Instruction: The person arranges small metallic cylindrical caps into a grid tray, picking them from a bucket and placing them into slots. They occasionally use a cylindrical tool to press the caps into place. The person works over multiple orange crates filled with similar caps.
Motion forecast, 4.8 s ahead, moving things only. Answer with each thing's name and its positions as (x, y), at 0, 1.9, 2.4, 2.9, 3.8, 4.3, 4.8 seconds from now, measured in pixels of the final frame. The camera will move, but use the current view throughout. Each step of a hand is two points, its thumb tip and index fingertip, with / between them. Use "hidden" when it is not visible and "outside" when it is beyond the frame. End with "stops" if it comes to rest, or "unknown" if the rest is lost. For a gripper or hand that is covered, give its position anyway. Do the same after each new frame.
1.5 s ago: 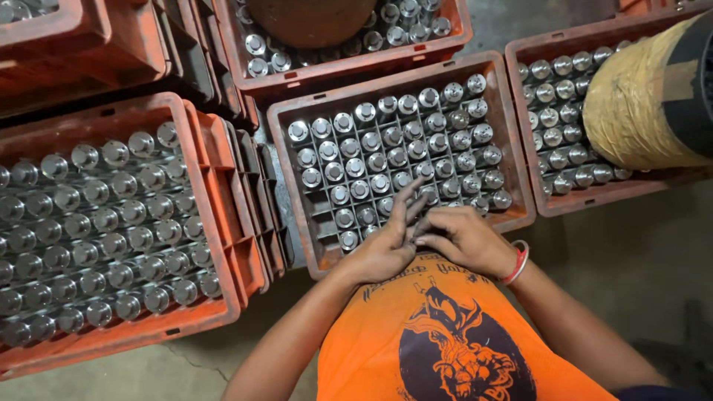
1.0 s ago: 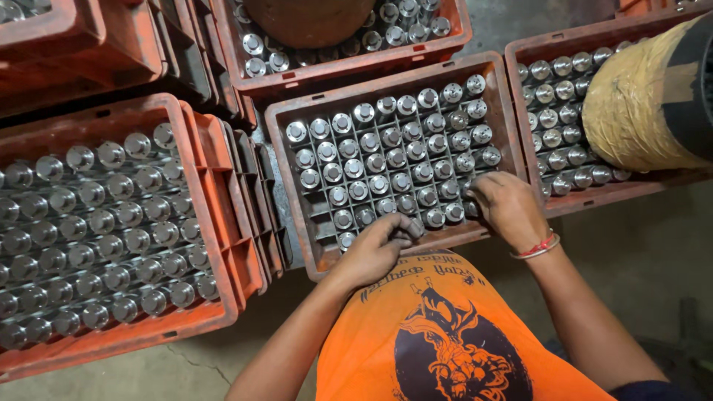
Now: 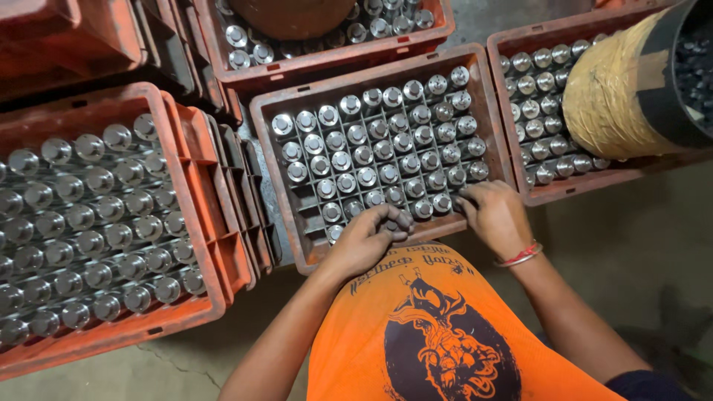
handful of small dark metal caps: hidden hidden hidden hidden outside (431, 219) (438, 217)
left hand: (388, 235)/(405, 227) outside outside outside outside (441, 201)/(451, 181) (440, 225)/(436, 212)
right hand: (459, 202)/(463, 196) (447, 159)/(452, 151) (453, 168)/(455, 143) (461, 167)/(467, 145) (476, 167)/(481, 143) (454, 217)/(446, 196) (454, 163)/(454, 155)

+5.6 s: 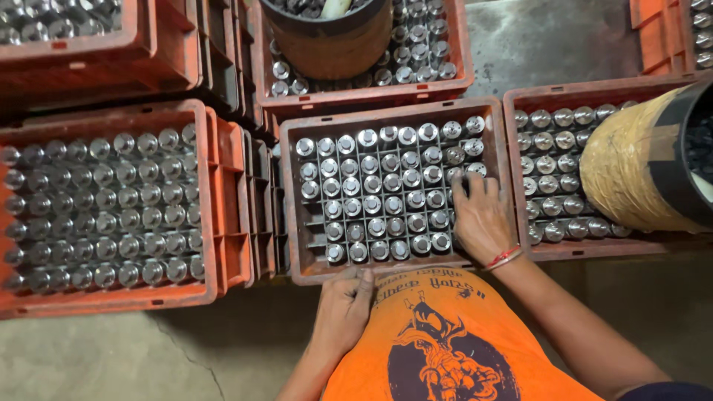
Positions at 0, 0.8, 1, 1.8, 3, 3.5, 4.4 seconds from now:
handful of small dark metal caps: hidden (388, 249) (407, 255) (385, 253) (384, 259) (391, 259) (367, 261)
left hand: (368, 271)/(360, 299) (369, 203)/(405, 221) (406, 229)/(416, 233) (399, 259)/(397, 255) (384, 246)/(384, 247) (388, 237)/(401, 253) (377, 260)/(382, 258)
right hand: (467, 208)/(459, 173) (391, 262)/(388, 239) (417, 205)/(419, 191) (425, 185)/(432, 162) (459, 145)/(449, 135) (396, 242)/(396, 235) (471, 141)/(472, 118)

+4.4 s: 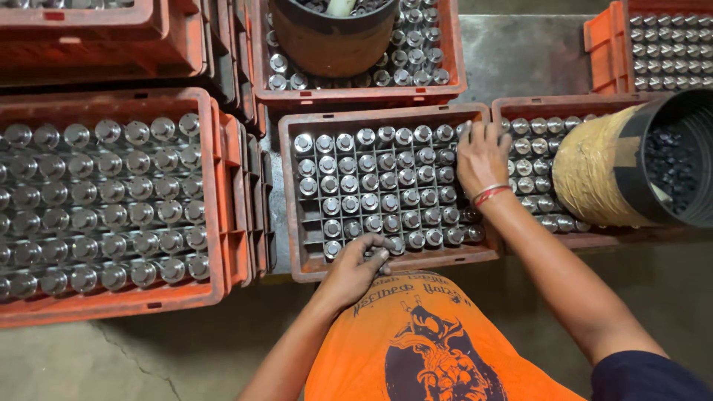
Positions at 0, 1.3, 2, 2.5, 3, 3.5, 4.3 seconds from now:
handful of small dark metal caps: (375, 256) (377, 249) (369, 236) (381, 253) (370, 242) (380, 250) (390, 243)
left hand: (386, 254)/(389, 252) (388, 262)/(388, 254) (383, 242)/(385, 233) (387, 239)/(401, 237) (377, 227)/(387, 231) (389, 236)/(397, 214) (403, 243)/(408, 242)
right hand: (468, 145)/(468, 123) (471, 172)/(462, 147) (401, 220)/(404, 198) (452, 173)/(460, 167) (458, 197)/(460, 177) (392, 242)/(383, 236) (470, 190)/(476, 186)

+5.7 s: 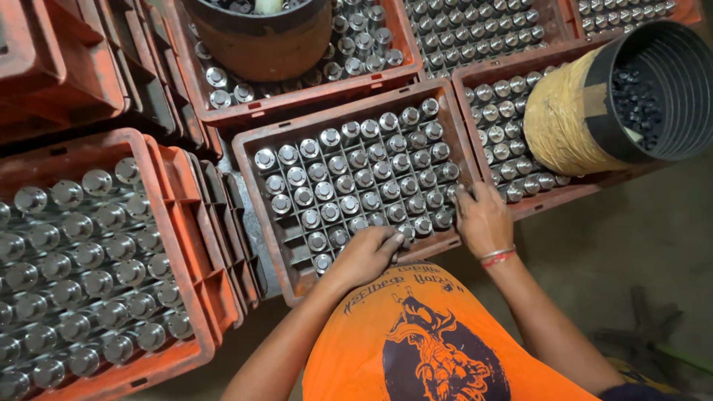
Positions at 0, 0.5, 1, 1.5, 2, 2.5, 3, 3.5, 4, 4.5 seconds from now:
cream cylindrical pressing tool: (267, 6) (267, 6) (267, 6) (267, 6) (267, 6) outside (591, 32) (485, 325) (384, 312) (282, 310)
left hand: (402, 237)/(396, 245) (414, 235)/(413, 250) (391, 184)/(381, 195) outside outside outside (362, 54)/outside (399, 216)/(382, 203) (42, 334)/outside (33, 341)/outside
right hand: (454, 202)/(459, 194) (416, 249)/(416, 235) (468, 219)/(469, 209) (469, 209)/(471, 207) (466, 204)/(469, 204) (469, 206)/(470, 209) (464, 211)/(472, 206) (443, 246)/(424, 181) (360, 232)/(345, 186) (301, 201)/(274, 189)

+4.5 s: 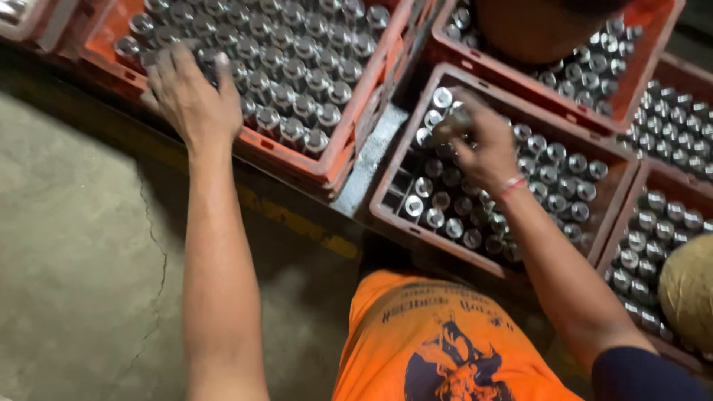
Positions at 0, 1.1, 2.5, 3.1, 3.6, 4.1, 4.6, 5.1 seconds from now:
cream cylindrical pressing tool: (451, 127) (476, 120) (490, 207) (549, 166) (534, 135) (529, 106) (594, 126) (568, 158)
left hand: (219, 62)/(194, 45) (215, 55)/(195, 49) (215, 53)/(204, 53) (213, 54)/(201, 51) (210, 57)/(200, 51) (209, 54)/(201, 53) (206, 56)/(198, 54) (204, 56)/(192, 46)
right hand: (454, 129)/(455, 95) (487, 122)/(498, 81) (462, 224)/(475, 190) (499, 186)/(518, 148) (505, 147)/(510, 126) (513, 110)/(539, 73) (549, 130)/(574, 100) (526, 169)/(550, 135)

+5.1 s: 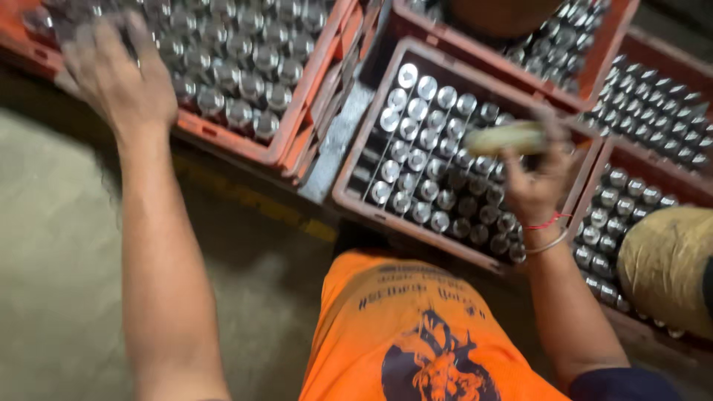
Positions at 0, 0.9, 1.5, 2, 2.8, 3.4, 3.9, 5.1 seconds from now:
cream cylindrical pressing tool: (507, 140) (488, 216) (528, 184) (481, 150) (532, 101) (493, 155) (532, 195) (545, 204)
left hand: (129, 29)/(115, 17) (132, 30)/(127, 33) (140, 45)/(127, 39) (130, 38)/(118, 27) (126, 33)/(119, 25) (128, 28)/(120, 26) (123, 39)/(119, 30) (115, 55)/(120, 45)
right hand: (485, 149)/(507, 113) (462, 232)/(473, 202) (488, 195)/(506, 168) (480, 152)/(494, 125) (530, 98)/(543, 81) (501, 166)/(529, 133) (507, 196)/(547, 171) (523, 203)/(561, 187)

